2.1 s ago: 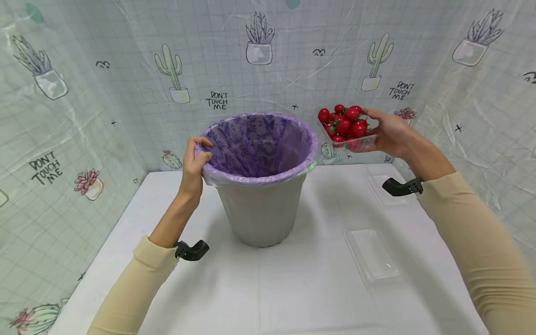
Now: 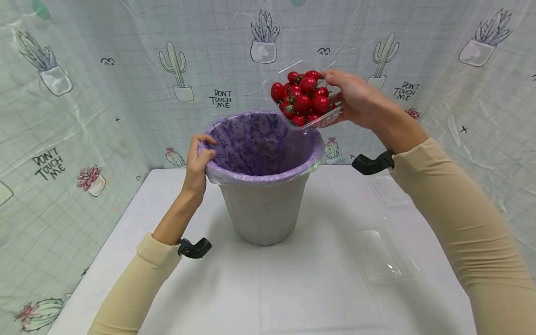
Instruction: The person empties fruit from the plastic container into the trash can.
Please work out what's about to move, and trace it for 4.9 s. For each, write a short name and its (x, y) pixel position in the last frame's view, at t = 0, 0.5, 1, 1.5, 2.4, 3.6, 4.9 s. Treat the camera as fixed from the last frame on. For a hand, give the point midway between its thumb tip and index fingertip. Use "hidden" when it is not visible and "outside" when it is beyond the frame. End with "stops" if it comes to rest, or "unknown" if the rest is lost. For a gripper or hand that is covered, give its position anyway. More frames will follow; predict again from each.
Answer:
clear plastic container: (304, 98) (299, 97) (295, 97) (291, 97) (286, 96) stops
pile of red cherry tomatoes: (301, 98) (296, 98) (295, 99) (291, 101) (287, 102) stops
right hand: (316, 73) (312, 72) (309, 73) (304, 72) (301, 73) (301, 69) (301, 68)

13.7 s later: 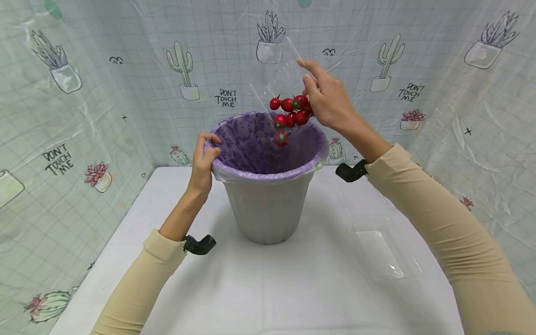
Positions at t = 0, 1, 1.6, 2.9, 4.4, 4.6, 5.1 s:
clear plastic container: (285, 87) (280, 82) (278, 79) (280, 73) stops

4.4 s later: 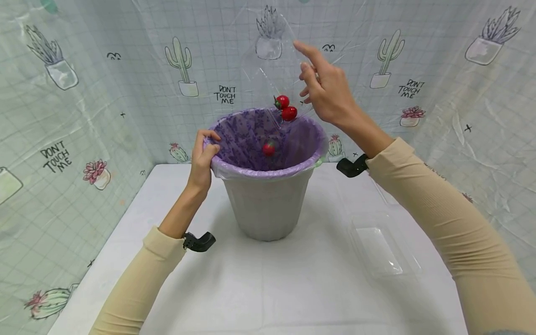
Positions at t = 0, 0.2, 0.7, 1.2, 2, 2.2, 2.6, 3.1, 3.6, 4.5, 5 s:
clear plastic container: (278, 70) (277, 69) (279, 69) (280, 68) (332, 59) (352, 72) (365, 109) (362, 154) (356, 183) (354, 191) (353, 191)
right hand: (296, 52) (296, 52) (298, 52) (298, 50) (354, 46) (374, 62) (388, 99) (378, 144) (371, 167) (368, 181) (368, 182)

